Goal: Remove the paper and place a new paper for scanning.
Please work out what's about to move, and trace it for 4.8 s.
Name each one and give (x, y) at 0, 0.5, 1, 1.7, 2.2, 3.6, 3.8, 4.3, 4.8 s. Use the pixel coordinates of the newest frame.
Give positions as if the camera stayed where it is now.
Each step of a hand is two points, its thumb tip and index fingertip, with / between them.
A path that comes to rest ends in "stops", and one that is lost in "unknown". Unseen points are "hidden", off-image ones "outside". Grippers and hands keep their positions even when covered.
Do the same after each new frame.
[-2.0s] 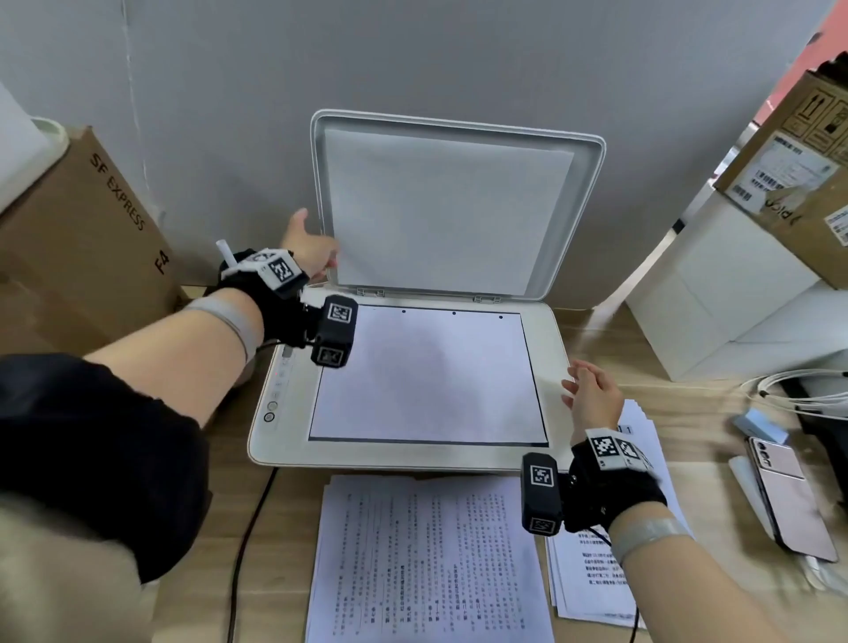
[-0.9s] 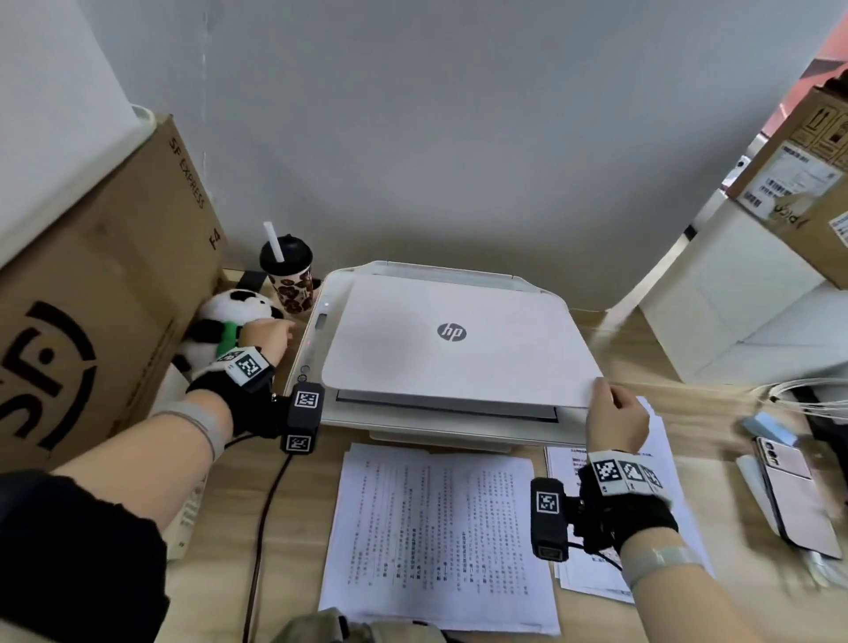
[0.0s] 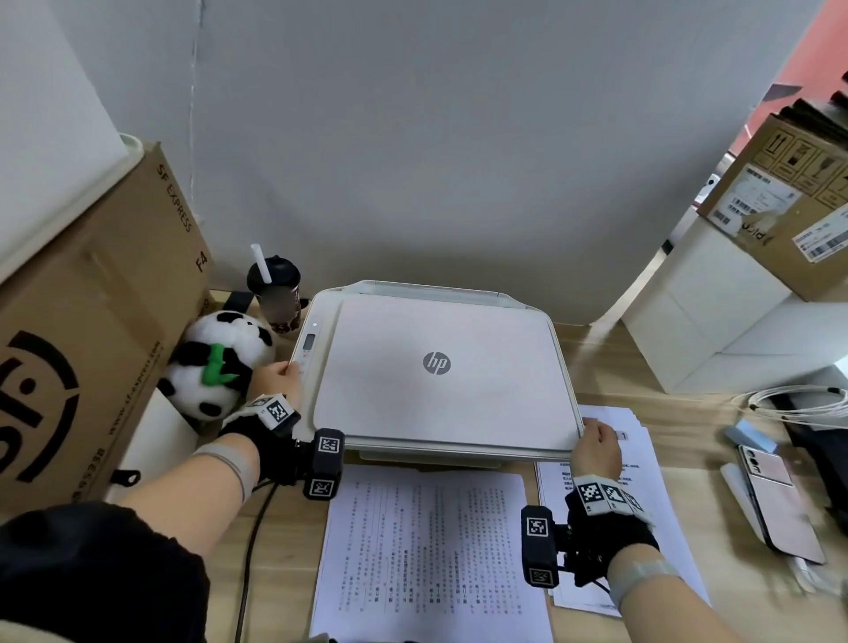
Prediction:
white HP scanner lid: (441, 367) (441, 367) (441, 367) (441, 367) (441, 367) (441, 367) (441, 366) (454, 319) (464, 235)
left hand: (295, 363)/(301, 378) (282, 411)/(267, 398) (284, 426)/(265, 403) (284, 426)/(263, 403) (283, 425)/(264, 402) (288, 387)/(289, 369) (312, 383)/(316, 394) (316, 291)/(318, 300) (352, 207)/(362, 195)
right hand: (595, 428)/(585, 421) (585, 444)/(578, 427) (586, 446)/(580, 430) (587, 447)/(581, 430) (587, 446)/(581, 429) (585, 446)/(580, 428) (584, 450)/(580, 427) (618, 430)/(604, 407) (531, 378)/(542, 375)

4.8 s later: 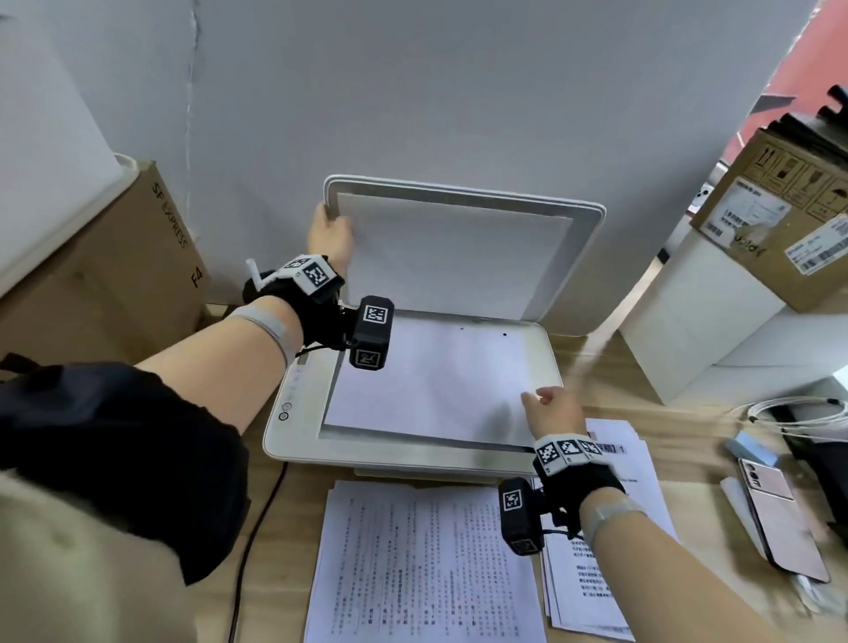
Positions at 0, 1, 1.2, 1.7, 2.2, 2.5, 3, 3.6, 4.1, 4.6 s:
sheet with printed map: (431, 379) (461, 379) (478, 371) (489, 346) (460, 426) (467, 432) (630, 401) (649, 542) outside outside
left hand: (345, 225)/(354, 214) (366, 356)/(364, 365) (377, 365)/(368, 373) (355, 307)/(385, 330) (349, 410)/(359, 383) (347, 406)/(344, 392) (411, 425)/(423, 457) (374, 519)/(381, 534) (350, 516)/(359, 526) (315, 523)/(328, 532)
right hand: (526, 393)/(538, 391) (559, 385)/(546, 386) (573, 387)/(561, 391) (595, 384)/(595, 377) (546, 435)/(550, 418) (550, 460)/(557, 479) (625, 487)/(633, 513) (628, 609)/(622, 624) (580, 556)/(573, 571) (526, 542)/(527, 545)

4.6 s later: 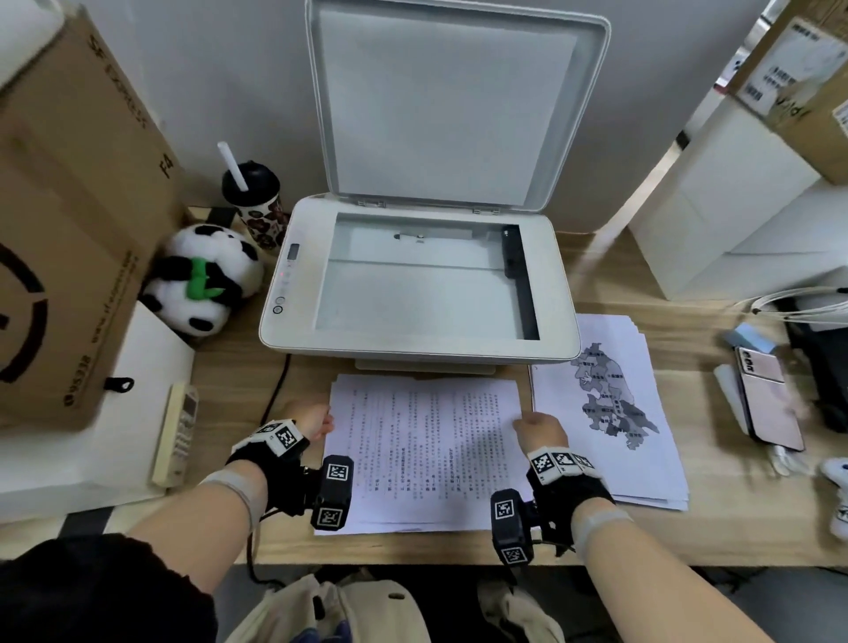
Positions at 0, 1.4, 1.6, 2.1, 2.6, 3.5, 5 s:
printed text sheet: (424, 451) (491, 339) (491, 246) (432, 274) (426, 277) (427, 276) (427, 292)
left hand: (322, 412)/(334, 418) (383, 286)/(381, 304) (316, 139)/(352, 194) (339, 296)/(339, 296) (344, 305)/(339, 281) (365, 309)/(357, 264) (313, 118)/(311, 97)
right hand: (521, 422)/(522, 425) (628, 300)/(617, 302) (655, 233)/(640, 236) (539, 300)/(528, 290) (522, 301)/(512, 294) (494, 299)/(505, 275) (576, 278)/(573, 262)

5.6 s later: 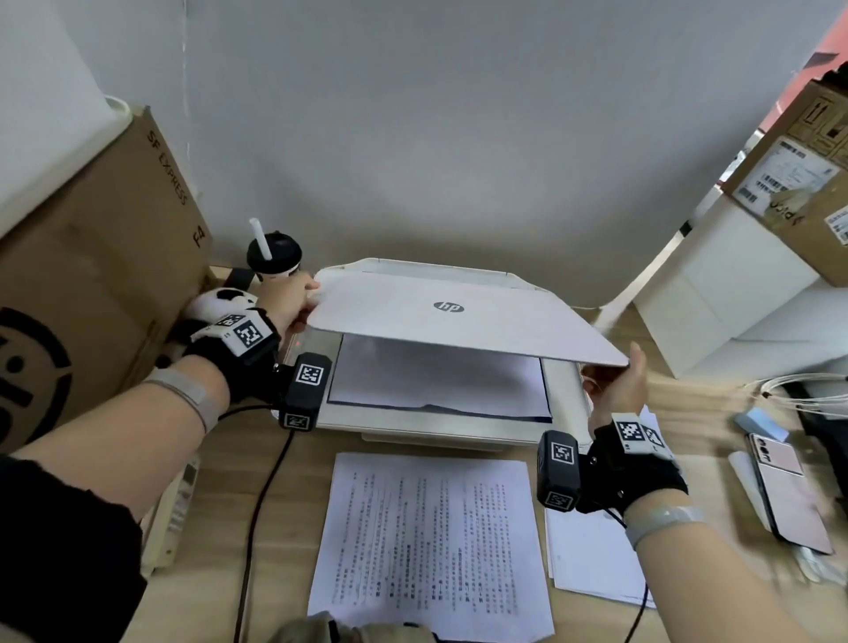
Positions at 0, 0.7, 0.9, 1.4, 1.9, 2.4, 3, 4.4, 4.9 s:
white HP scanner lid: (453, 313) (445, 350) stops
left hand: (315, 281)/(321, 285) (305, 339)/(295, 341) (302, 337)/(296, 338) (282, 379)/(276, 363) (280, 406)/(269, 379) (280, 406)/(268, 379) (281, 405)/(267, 378) (280, 404)/(268, 378) (289, 386)/(280, 353)
right hand: (627, 345)/(604, 353) (612, 402)/(604, 398) (605, 403)/(596, 397) (598, 417)/(588, 410) (597, 434)/(590, 420) stops

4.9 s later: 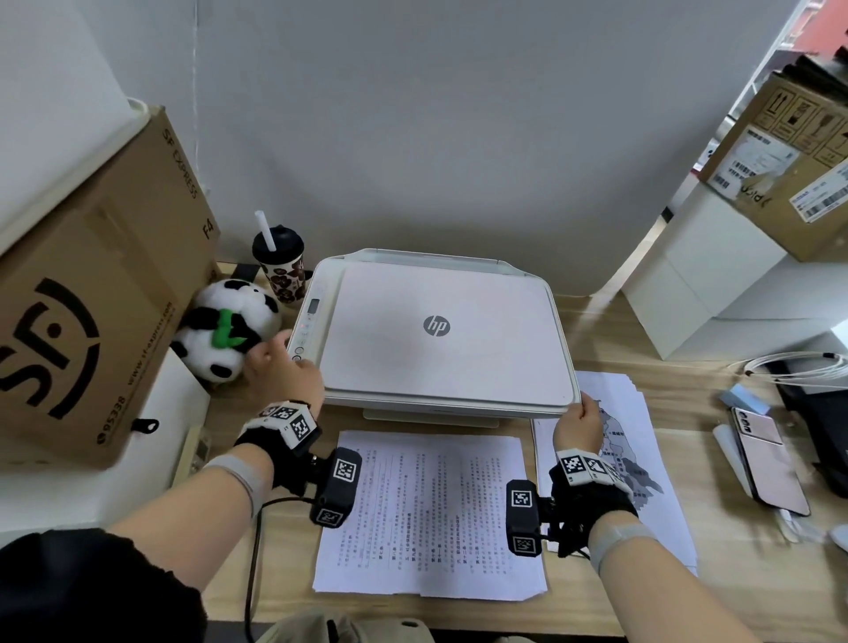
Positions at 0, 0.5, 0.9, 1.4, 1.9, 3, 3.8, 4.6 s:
white HP scanner lid: (440, 329) (441, 329) (457, 252) (460, 192) stops
printed text sheet: hidden hidden (438, 330) (431, 328) (441, 320) (452, 361) (636, 330) (608, 466)
left hand: (294, 363)/(286, 333) (325, 342)/(319, 344) (300, 208)/(316, 222) (344, 138)/(341, 140) (341, 263)/(343, 264) (354, 354)/(354, 331) (429, 375)/(441, 393) (388, 463)/(395, 468)
right hand: (583, 405)/(578, 393) (602, 405)/(594, 389) (598, 365)/(592, 350) (504, 351)/(527, 336) (530, 325)/(521, 328) (545, 378)/(549, 365) (638, 429)/(642, 439) (615, 544)/(615, 545)

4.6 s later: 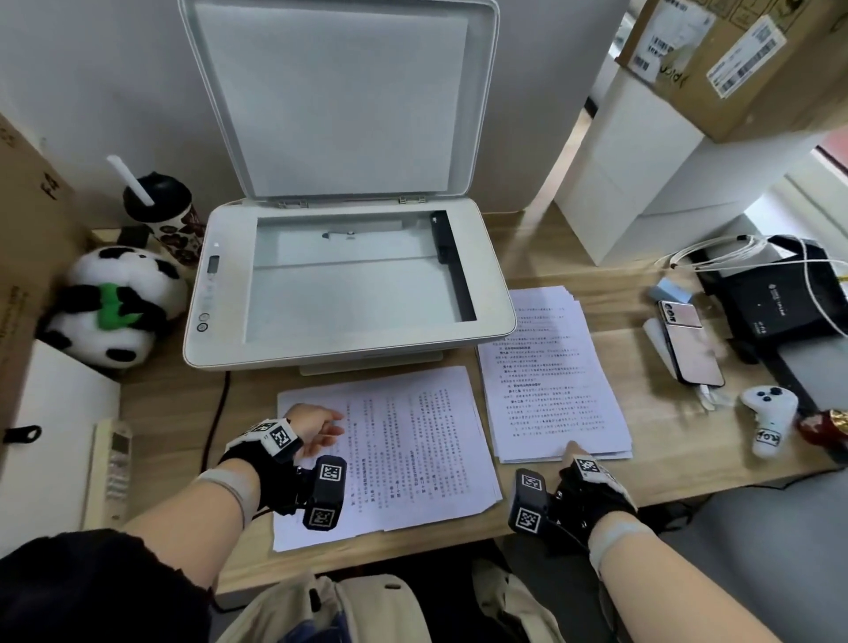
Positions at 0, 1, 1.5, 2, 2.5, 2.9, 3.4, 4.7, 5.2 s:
printed text sheet: (549, 377) (501, 323) stops
printed text sheet: (387, 451) (384, 451) (393, 456) (434, 331) (370, 227) (359, 280) (360, 274) stops
left hand: (334, 415)/(341, 419) (281, 439)/(285, 433) (290, 442)/(296, 435) (318, 305)/(307, 327) (262, 251)/(279, 249) (274, 317)/(271, 300) (297, 307)/(282, 271) (298, 301)/(283, 268) (265, 183)/(245, 163)
right hand: (560, 445)/(560, 445) (475, 406)/(472, 410) (482, 418)/(473, 414) (552, 278)/(548, 284) (477, 245)/(467, 244) (442, 302)/(444, 283) (429, 297)/(449, 266) (429, 288)/(450, 255) (493, 242)/(488, 234)

